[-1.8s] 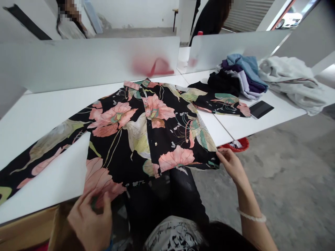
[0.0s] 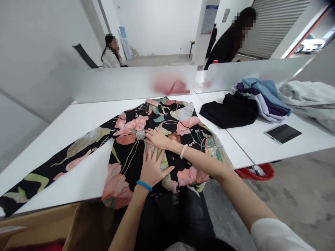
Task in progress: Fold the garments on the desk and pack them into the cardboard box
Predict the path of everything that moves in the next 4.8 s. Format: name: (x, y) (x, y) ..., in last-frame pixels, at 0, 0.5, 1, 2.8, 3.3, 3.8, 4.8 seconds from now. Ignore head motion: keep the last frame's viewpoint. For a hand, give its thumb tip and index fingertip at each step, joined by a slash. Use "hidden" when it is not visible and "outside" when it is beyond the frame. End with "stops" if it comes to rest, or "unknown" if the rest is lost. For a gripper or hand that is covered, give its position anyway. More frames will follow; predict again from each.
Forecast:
left hand: (172, 168)/(164, 149) (150, 136)/(146, 129) (151, 139)/(146, 129) (38, 180)/(20, 196) (135, 103)/(133, 100) (172, 137)/(174, 130) (138, 130)/(139, 129)
right hand: (144, 142)/(143, 135) (183, 118)/(184, 113) (189, 118)/(192, 113) (135, 144)/(132, 144) (139, 196)/(112, 197) (164, 116)/(166, 116) (186, 110)/(187, 111)

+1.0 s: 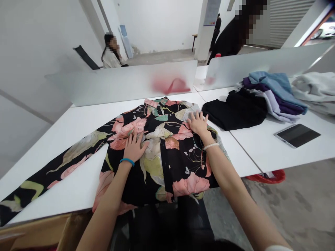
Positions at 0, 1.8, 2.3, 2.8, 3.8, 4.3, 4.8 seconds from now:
left hand: (148, 143)/(142, 132) (32, 189)/(13, 207) (124, 107)/(123, 104) (168, 141)/(171, 134) (134, 134)/(136, 132) (127, 135)/(130, 133) (115, 131)/(116, 140)
right hand: (188, 119)/(192, 113) (125, 154)/(123, 153) (101, 245)/outside (160, 119)/(162, 119) (185, 110)/(186, 112) unknown

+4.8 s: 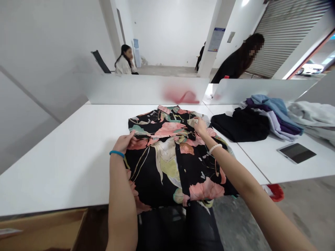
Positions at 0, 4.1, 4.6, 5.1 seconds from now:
black floral shirt: (174, 150) (169, 143) stops
left hand: (137, 130)/(136, 138) (143, 132)/(139, 127) (157, 145)/(154, 136) (133, 155)/(131, 148)

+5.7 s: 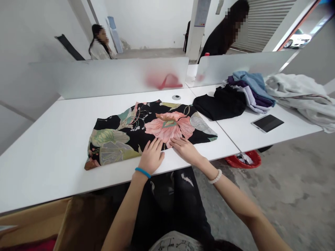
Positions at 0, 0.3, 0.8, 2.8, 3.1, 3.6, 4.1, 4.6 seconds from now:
black floral shirt: (149, 130) (148, 130) (152, 150) (118, 155) (117, 157) (120, 155) (123, 157) (144, 169)
left hand: (163, 152)/(163, 141) (171, 143)/(172, 136) (173, 173)/(180, 166) (77, 190)/(81, 164) (43, 184)/(69, 160) (79, 176)/(49, 176) (102, 165)/(97, 156) (88, 208)/(88, 194)
right hand: (173, 148)/(168, 144) (175, 143)/(170, 140) (222, 168)/(209, 165) (64, 206)/(76, 171) (134, 189)/(130, 171) (141, 183)/(130, 176) (156, 179)/(158, 163) (182, 172)/(182, 165)

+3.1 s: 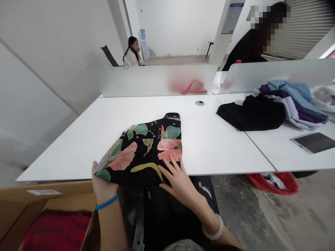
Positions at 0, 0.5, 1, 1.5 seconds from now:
black floral shirt: (147, 151) (148, 150) (150, 152) (168, 168)
left hand: (94, 162)/(110, 147) (115, 162)/(94, 157) (132, 156)/(127, 148) (122, 191)/(121, 179)
right hand: (159, 184)/(156, 166) (165, 180)/(155, 170) (180, 179)/(181, 164) (206, 178)/(204, 171)

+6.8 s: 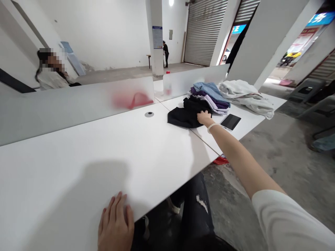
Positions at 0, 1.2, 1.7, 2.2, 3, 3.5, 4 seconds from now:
black garment with gold buttons: (188, 114) hidden hidden (152, 151) (121, 186) (109, 178) (121, 181)
left hand: (127, 209)/(125, 193) (125, 212)/(124, 199) (125, 209)/(126, 198) (121, 173)/(126, 173) (9, 232)/(2, 225) unknown

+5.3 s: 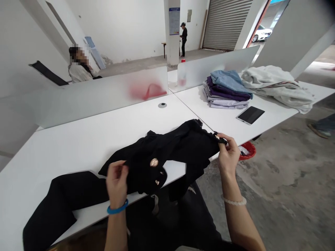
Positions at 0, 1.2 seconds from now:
black garment with gold buttons: (149, 160) (147, 168)
left hand: (127, 164)/(124, 163) (132, 202)/(140, 198)
right hand: (219, 140)/(216, 136) (215, 147)/(200, 150)

